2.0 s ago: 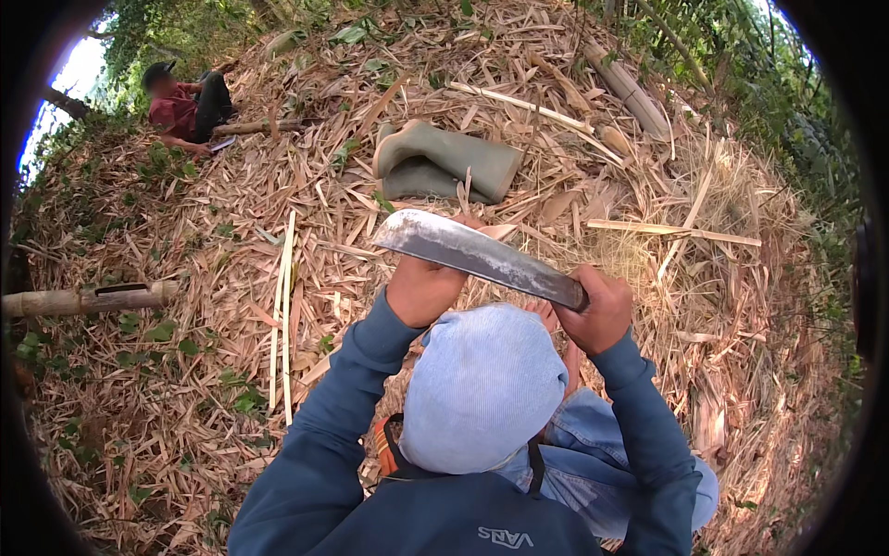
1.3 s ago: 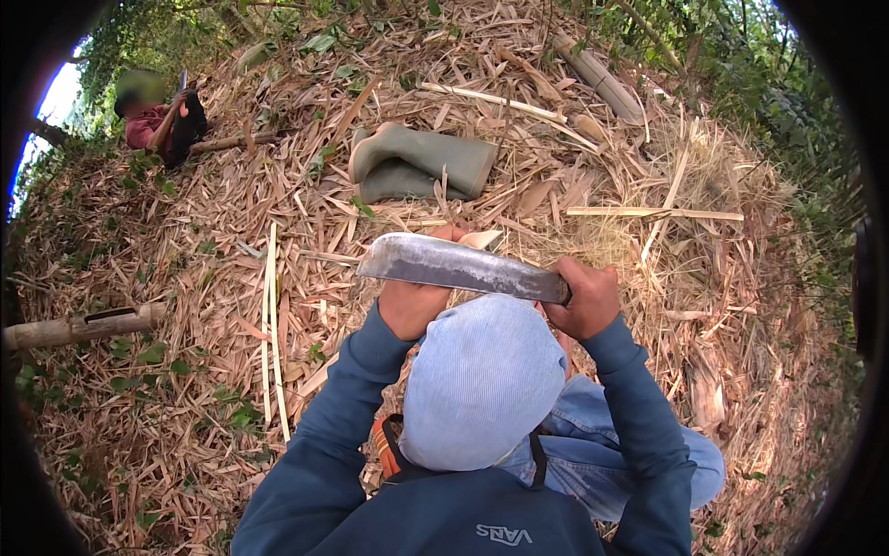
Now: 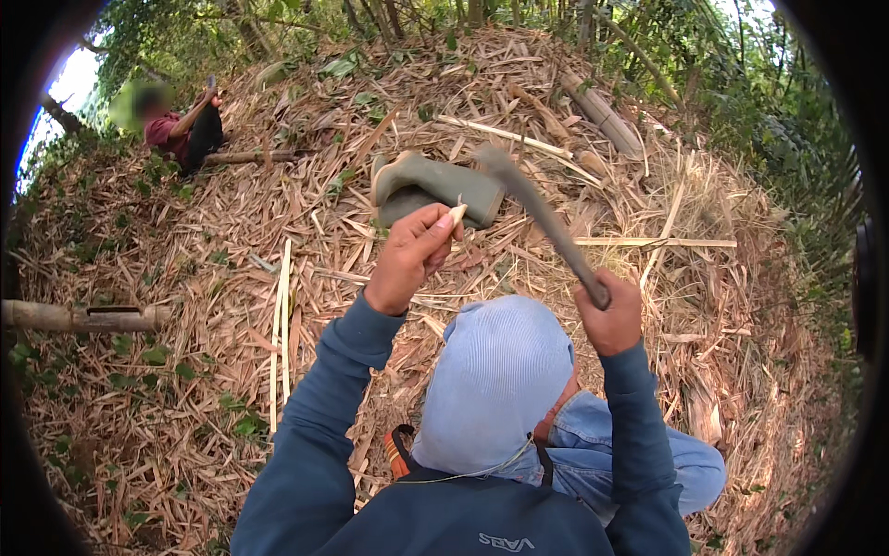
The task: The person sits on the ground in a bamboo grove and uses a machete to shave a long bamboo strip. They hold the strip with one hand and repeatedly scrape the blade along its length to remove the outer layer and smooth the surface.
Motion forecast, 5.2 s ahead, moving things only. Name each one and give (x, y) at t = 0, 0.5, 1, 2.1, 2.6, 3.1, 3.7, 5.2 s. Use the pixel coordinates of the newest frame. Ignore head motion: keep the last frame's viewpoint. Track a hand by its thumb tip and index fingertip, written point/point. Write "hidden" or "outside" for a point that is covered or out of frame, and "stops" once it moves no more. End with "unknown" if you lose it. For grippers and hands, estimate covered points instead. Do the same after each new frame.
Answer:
machete: (549, 225) (498, 281) (496, 281) (494, 288) (498, 295) (645, 241) (502, 278) (519, 263)
long green-skinned bamboo strip: (457, 214) (504, 247) (504, 250) (503, 256) (499, 262) (460, 240) hidden (465, 270)
left hand: (449, 217)/(458, 236) (494, 247)/(494, 265) (495, 251)/(488, 267) (497, 259)/(492, 272) (496, 265)/(496, 279) (452, 248)/(459, 259) (479, 274)/(487, 255) (497, 270)/(498, 256)
right hand: (578, 288)/(590, 290) (559, 314)/(571, 300) (551, 306)/(569, 299) (549, 305)/(563, 297) (562, 297)/(574, 286) (632, 284)/(633, 290) (551, 314)/(567, 310) (577, 303)/(586, 294)

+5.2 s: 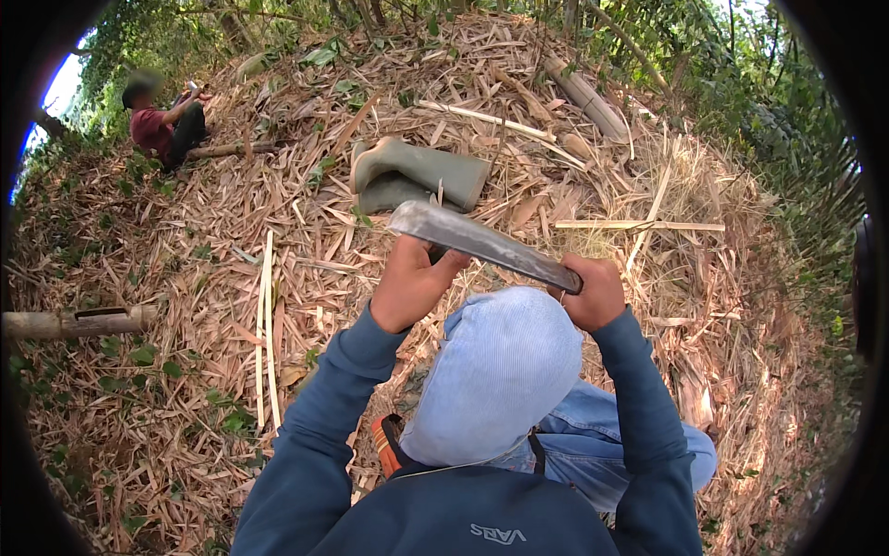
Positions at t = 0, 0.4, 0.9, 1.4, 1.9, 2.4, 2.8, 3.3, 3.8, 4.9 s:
machete: (493, 246) (480, 273) (561, 222) (477, 253) (458, 290) (596, 198) (496, 238) (473, 269) (478, 283) (477, 274)
long green-skinned bamboo strip: (436, 254) (324, 362) (331, 360) (311, 363) (314, 353) (305, 353) (384, 291) (462, 234) (338, 342) (351, 330)
left hand: (469, 253)/(470, 239) (467, 266)/(471, 253) (452, 347)/(453, 336) (429, 240)/(444, 238) (441, 246)/(439, 264) (399, 303)/(412, 310) (442, 230)/(454, 223) (452, 256)/(464, 239) (465, 254)/(467, 246) (448, 270)/(461, 246)
right hand: (554, 286)/(563, 277) (545, 280)/(560, 273) (591, 272)/(601, 274) (530, 289)/(542, 281) (519, 279)/(530, 264) (598, 249)/(603, 257) (548, 281)/(565, 280) (531, 290)/(550, 282) (550, 279)/(564, 274) (548, 284)/(563, 277)

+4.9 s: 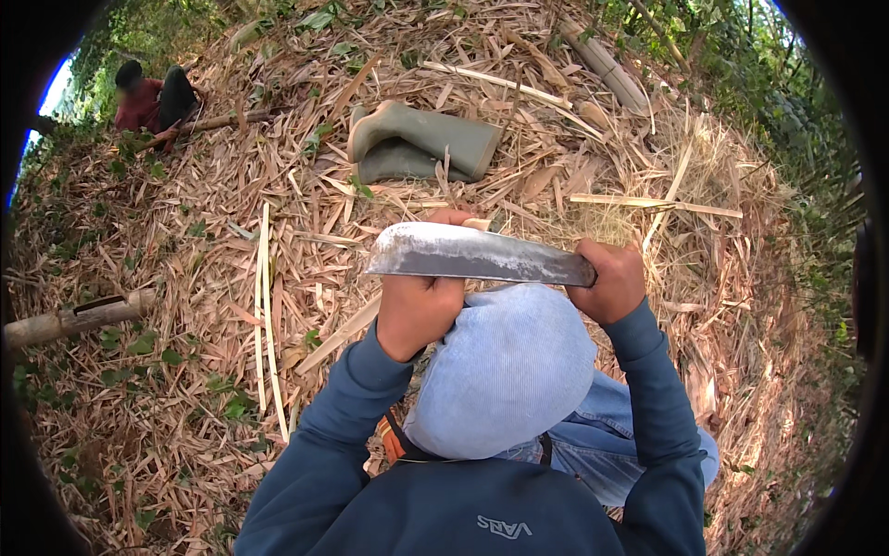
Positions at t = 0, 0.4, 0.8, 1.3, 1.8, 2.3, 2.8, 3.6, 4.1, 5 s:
machete: (489, 257) (496, 276) (547, 219) (473, 251) (480, 271) (573, 194) (483, 255) (497, 275) (505, 238) (470, 259)
long green-skinned bamboo strip: (347, 331) (338, 335) (312, 345) (343, 333) (336, 339) (433, 194) (473, 219) (327, 332) (333, 307) (351, 310)
left hand: (457, 259)/(472, 232) (450, 275)/(467, 248) (441, 207)/(454, 213) (454, 236)/(466, 220) (472, 239)/(472, 254) (430, 203)/(442, 202) (464, 251)/(471, 223) (457, 285)/(470, 263) (455, 226)/(482, 202) (466, 242)/(477, 222)
right hand: (567, 272)/(584, 265) (588, 268)/(600, 267) (585, 285)/(593, 282) (542, 276)/(556, 271) (557, 266)/(572, 256) (600, 268)/(609, 272) (551, 285)/(566, 278) (583, 264)/(596, 257) (571, 277)/(592, 275) (539, 277)/(555, 269)

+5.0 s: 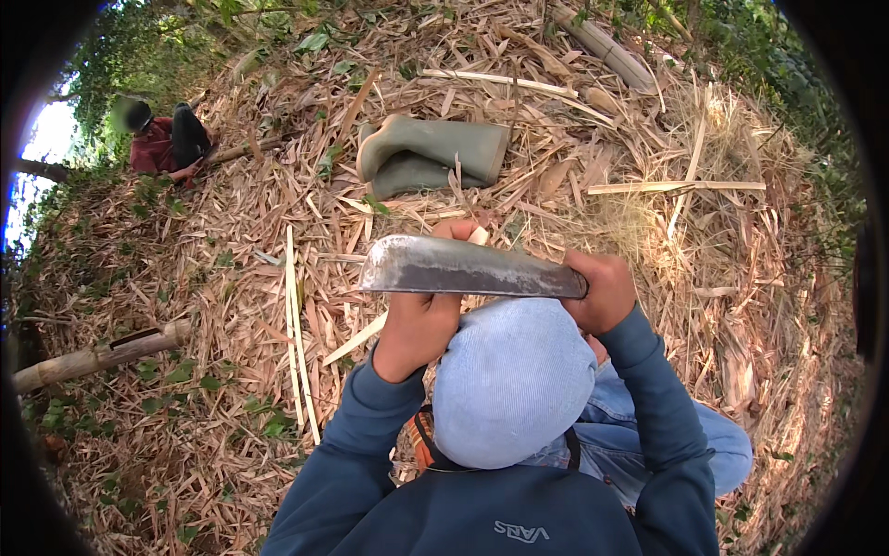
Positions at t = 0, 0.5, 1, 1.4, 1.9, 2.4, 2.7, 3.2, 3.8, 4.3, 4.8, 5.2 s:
machete: (482, 271) (632, 208) (498, 265) (501, 277) (511, 263) (541, 221) (512, 258) (514, 274) (629, 197) (526, 276) (530, 290) (689, 241)
long green-skinned bamboo strip: (361, 336) (401, 356) (360, 335) (367, 332) (364, 342) (355, 341) (358, 348) (370, 336) (420, 351) (364, 333) (367, 334) (335, 342)
left hand: (469, 259)/(478, 236) (410, 325)/(427, 315) (484, 249)/(487, 234) (501, 254)/(501, 249) (479, 318)/(481, 315) (481, 234)/(492, 229) (481, 257)/(493, 230) (513, 269)/(510, 251) (449, 341)/(445, 328) (499, 274)/(503, 254) (496, 300)/(497, 274) (457, 307)/(459, 286)
right hand: (554, 282)/(569, 273) (627, 264)/(632, 267) (581, 279)/(599, 269) (591, 276)/(604, 268) (606, 262)/(620, 253) (601, 288)/(612, 284) (584, 294)/(603, 287) (604, 278)/(619, 275) (650, 267)/(659, 269) (621, 274)/(636, 265) (620, 268)/(631, 255) (688, 278)/(697, 282)

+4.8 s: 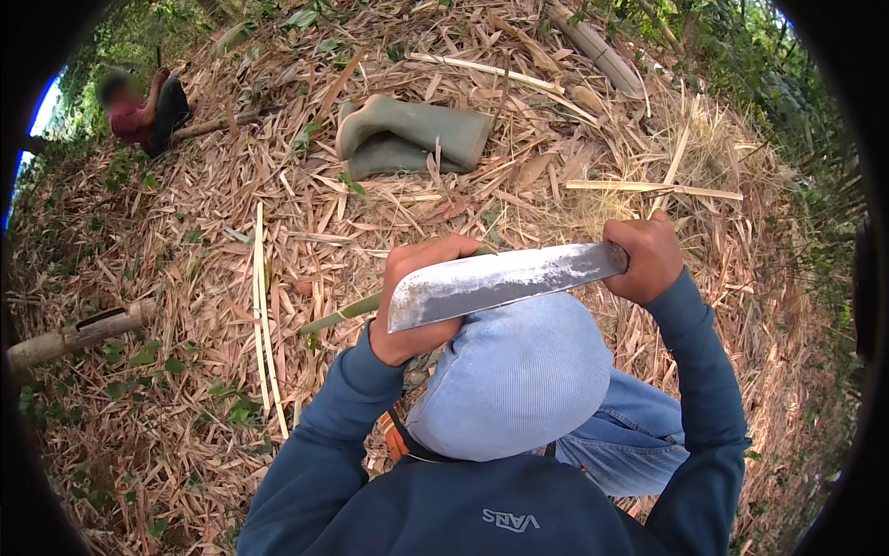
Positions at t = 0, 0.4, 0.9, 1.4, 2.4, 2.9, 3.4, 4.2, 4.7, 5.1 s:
machete: (511, 277) (668, 241) (690, 195) (660, 178) (559, 220) (554, 217) (546, 221) (552, 219) (571, 228) (528, 227)
long green-skinned bamboo strip: (347, 313) (315, 321) (334, 72) (549, 102) (511, 137) (498, 147) (484, 147) (477, 152) (479, 152) (500, 162)
left hand: (483, 283)/(485, 256) (446, 287)/(450, 266) unknown
right hand: (602, 260)/(615, 249) (665, 276)/(673, 280) (703, 272)/(707, 280) (675, 247)/(662, 272) (589, 255)/(575, 283) (582, 265)/(569, 288) (577, 259)/(566, 287) (578, 267)/(566, 287) (585, 271)/(576, 299) (578, 274)/(567, 293)

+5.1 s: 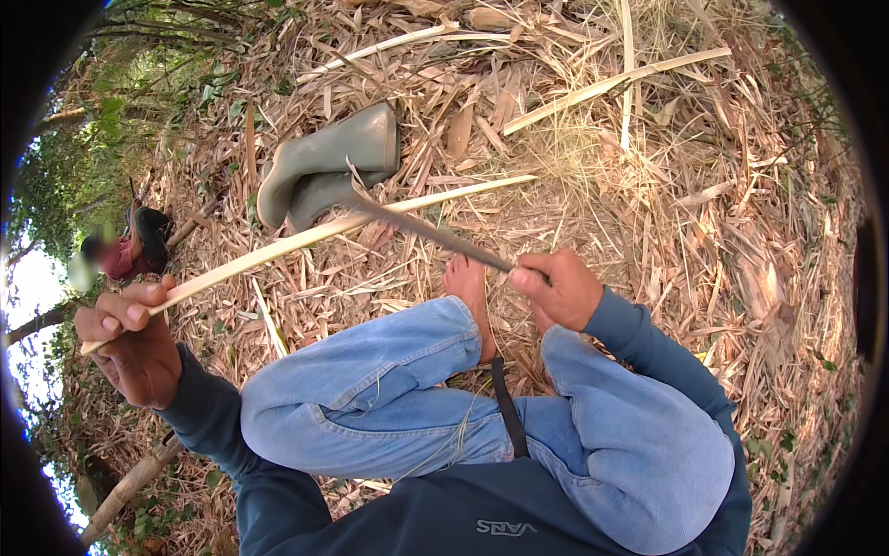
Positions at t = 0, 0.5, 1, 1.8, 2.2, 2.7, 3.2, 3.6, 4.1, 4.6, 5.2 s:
machete: (438, 236) (439, 229) (486, 215) (541, 196) (430, 209) (479, 201) (524, 190) (542, 192) (485, 183) (485, 182) (514, 188)
long green-skinned bamboo strip: (313, 236) (325, 259) (323, 249) (316, 219) (310, 207) (317, 207) (320, 201) (323, 188) (330, 187) stops
left hand: (108, 352)/(112, 331) (127, 382)/(124, 359) (120, 361)/(120, 338) (113, 323)/(120, 295) (104, 304)/(111, 262) (108, 305)/(116, 263) (106, 296)/(113, 256) (105, 284)/(115, 245) stops
right hand: (515, 272)/(526, 284) (517, 285)/(527, 298) (528, 258)/(542, 280) (573, 226)/(587, 255) (499, 248)/(507, 264) (524, 243)/(528, 261) (547, 221)/(558, 249) (568, 219)/(574, 256) (524, 227)/(534, 256) (535, 221)/(547, 252) (543, 218)/(556, 247)

